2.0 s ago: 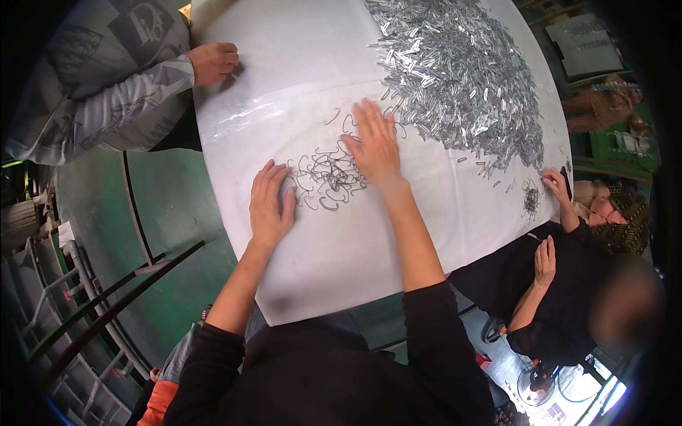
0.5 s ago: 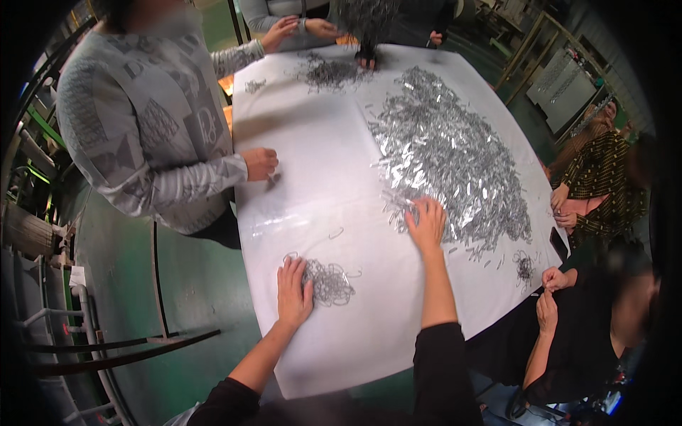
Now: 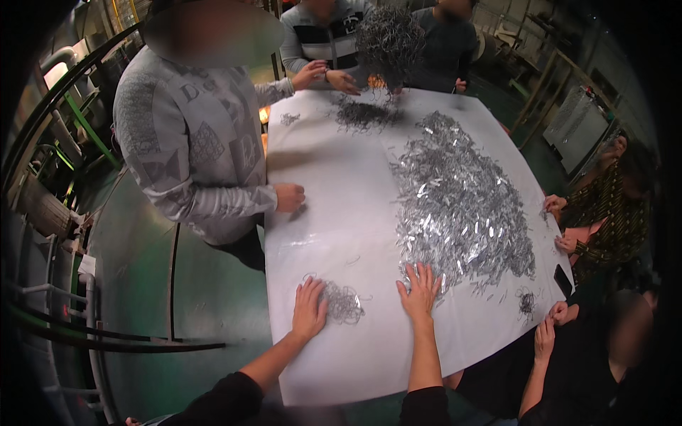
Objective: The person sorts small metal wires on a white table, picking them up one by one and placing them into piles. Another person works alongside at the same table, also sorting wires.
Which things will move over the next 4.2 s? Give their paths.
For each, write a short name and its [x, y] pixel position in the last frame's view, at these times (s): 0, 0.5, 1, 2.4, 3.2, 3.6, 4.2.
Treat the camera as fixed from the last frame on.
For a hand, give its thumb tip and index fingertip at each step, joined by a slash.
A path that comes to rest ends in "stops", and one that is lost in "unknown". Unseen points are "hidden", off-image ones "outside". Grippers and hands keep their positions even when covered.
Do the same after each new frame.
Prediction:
small bunch of dark wire hooks: [342, 302] [342, 302] [342, 302] [338, 320] [338, 344] [333, 343] [338, 346]
handful of flat silver metal links: [420, 266] [416, 297] [418, 309] stops
left hand: [326, 301]/[323, 285] [321, 302]/[321, 285] [330, 300]/[337, 279] [327, 316]/[345, 308] [319, 336]/[333, 339] [319, 331]/[332, 330] [284, 252]/[292, 247]
right hand: [399, 283]/[408, 266] [404, 314]/[415, 299] [348, 325]/[366, 311] [338, 331]/[347, 325] [357, 363]/[361, 360] [340, 354]/[351, 351] [288, 289]/[292, 291]

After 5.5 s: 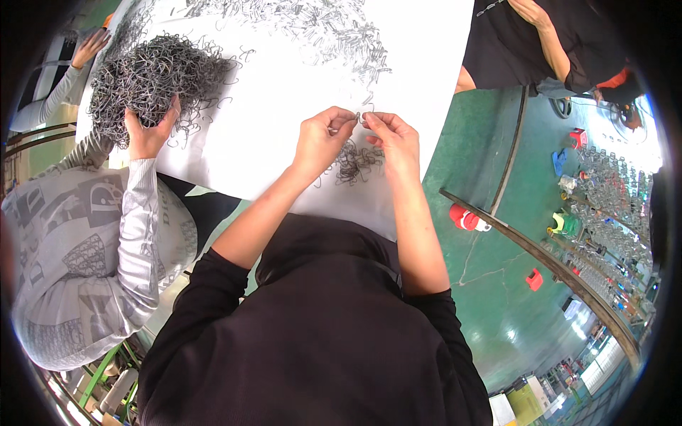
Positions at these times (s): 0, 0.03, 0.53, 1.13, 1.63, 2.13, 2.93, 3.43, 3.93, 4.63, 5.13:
chain of wire hooks and flat links: [358, 117] [358, 114] [409, 107] [382, 115] [355, 104] [305, 98] [352, 84] [368, 87] [352, 94] [294, 77] [317, 90]
left hand: [352, 121]/[352, 116] [353, 121]/[352, 115] [366, 101]/[365, 95] [379, 103]/[379, 102] [355, 98]/[354, 92] [303, 95]/[303, 89] [337, 85]/[339, 72] [340, 77]/[336, 70] [350, 77]/[347, 74] [292, 77]/[288, 71] [314, 89]/[313, 79]
right hand: [368, 112]/[367, 113] [369, 112]/[367, 112] [411, 105]/[407, 106] [380, 123]/[383, 125] [358, 124]/[366, 118] [341, 161]/[345, 160] [367, 75]/[378, 76] [378, 83]/[386, 86] [357, 96]/[367, 98] [337, 120]/[340, 120] [345, 95]/[348, 94]

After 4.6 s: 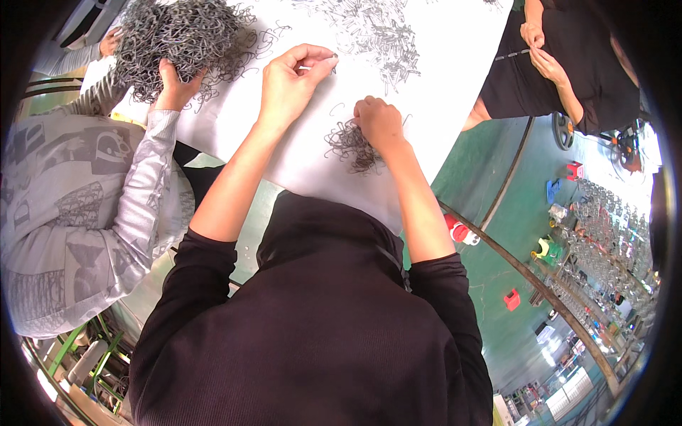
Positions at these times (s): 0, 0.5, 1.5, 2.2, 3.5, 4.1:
chain of wire hooks and flat links: [335, 65] [354, 83] [419, 95] [408, 89] [400, 70] [445, 66]
left hand: [333, 64]/[330, 57] [351, 81]/[352, 71] [387, 71]/[382, 66] [414, 76]/[411, 70] [390, 70]/[396, 57] [374, 65]/[374, 58]
right hand: [359, 117]/[362, 117] [380, 94]/[382, 93] [429, 91]/[434, 93] [406, 90]/[414, 90] [418, 62]/[428, 59] [476, 67]/[493, 77]

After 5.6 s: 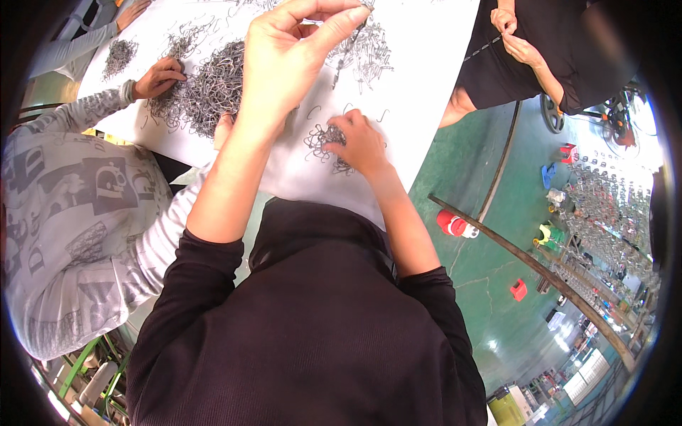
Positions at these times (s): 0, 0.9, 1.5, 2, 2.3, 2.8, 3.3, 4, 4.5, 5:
small bunch of dark wire hooks: [330, 144] [376, 151] stops
chain of wire hooks and flat links: [345, 55] [297, 108] [351, 115] [464, 166] [515, 260] [469, 284] [439, 280] [396, 279] [366, 265] [363, 269]
left hand: [352, 16]/[355, 8] [302, 72]/[303, 59] [354, 95]/[364, 72] [360, 81]/[365, 74] [356, 77]/[363, 73] [417, 166]/[422, 156] [439, 279]/[443, 274] [389, 282]/[393, 277] [362, 269]/[364, 264] [360, 270]/[362, 266]
right hand: [336, 140]/[338, 129] [338, 146]/[343, 147] [381, 83]/[418, 72] [530, 204]/[556, 221] [529, 275]/[541, 291] [464, 287]/[471, 295] [433, 280]/[442, 289] [346, 157]/[349, 146] [321, 148]/[320, 145] [343, 166]/[350, 156]

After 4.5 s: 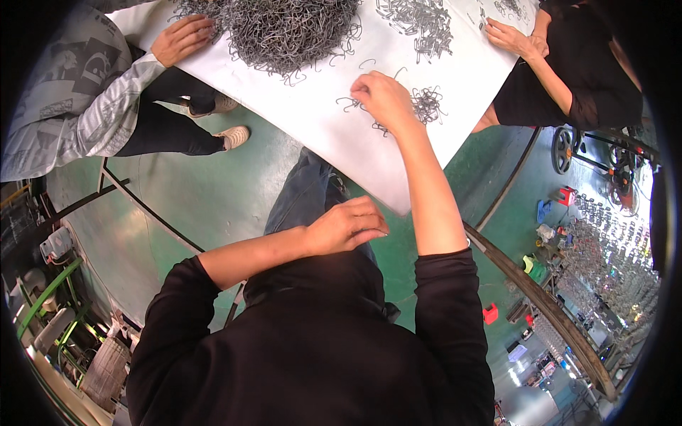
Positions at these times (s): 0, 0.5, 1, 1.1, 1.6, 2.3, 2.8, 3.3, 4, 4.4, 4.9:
chain of wire hooks and flat links: [385, 233] [376, 239] [366, 231] [357, 234] [393, 238] [392, 232] [383, 221] [381, 233] [379, 229] [371, 219] [370, 214]
left hand: [378, 237]/[383, 231] [372, 240]/[377, 235] [374, 234]/[377, 232] [370, 236]/[376, 234] [385, 233]/[391, 230] [429, 54]/[428, 49] [425, 61]/[421, 50] [383, 222]/[387, 214] [372, 226]/[379, 220] [366, 223]/[372, 217] [366, 218]/[370, 212]
right hand: [358, 95]/[358, 92] [381, 118]/[391, 109] [408, 164]/[416, 159] [406, 189]/[414, 184] [404, 241]/[413, 245] [390, 247]/[401, 259] [386, 242]/[391, 252] [383, 237]/[390, 248] [373, 230]/[383, 234] [408, 117]/[409, 114] [419, 100]/[413, 105]

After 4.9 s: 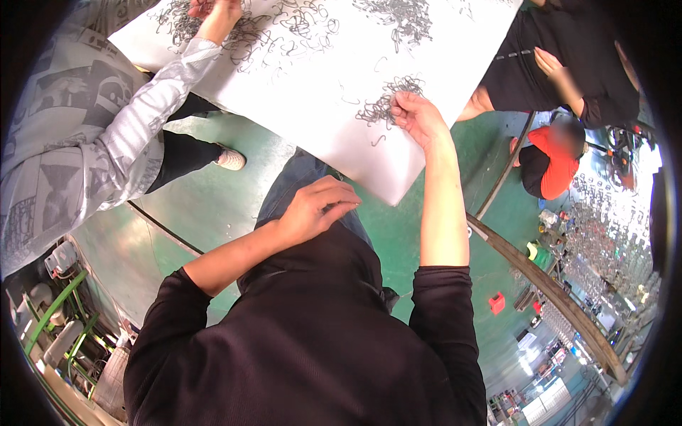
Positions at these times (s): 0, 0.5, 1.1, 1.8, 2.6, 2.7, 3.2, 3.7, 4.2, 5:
chain of wire hooks and flat links: [355, 202] [361, 209] [372, 212] [370, 209] [365, 216] [362, 219] [351, 204] [351, 218] [351, 216] [359, 219]
left hand: [351, 206]/[355, 200] [358, 210]/[364, 202] [354, 128]/[358, 110] [405, 46]/[405, 41] [362, 210]/[365, 203] [357, 217]/[361, 210] [349, 223]/[355, 217] [346, 221]/[351, 216] [344, 217]/[348, 213] [350, 215]/[357, 200]
right hand: [397, 92]/[392, 97] [383, 216]/[397, 210] [379, 228]/[393, 234] [371, 227]/[384, 235] [362, 220]/[373, 223] [358, 223]/[368, 224] [419, 107]/[424, 106] [415, 96]/[420, 99] [402, 134]/[404, 130] [368, 225]/[379, 226]

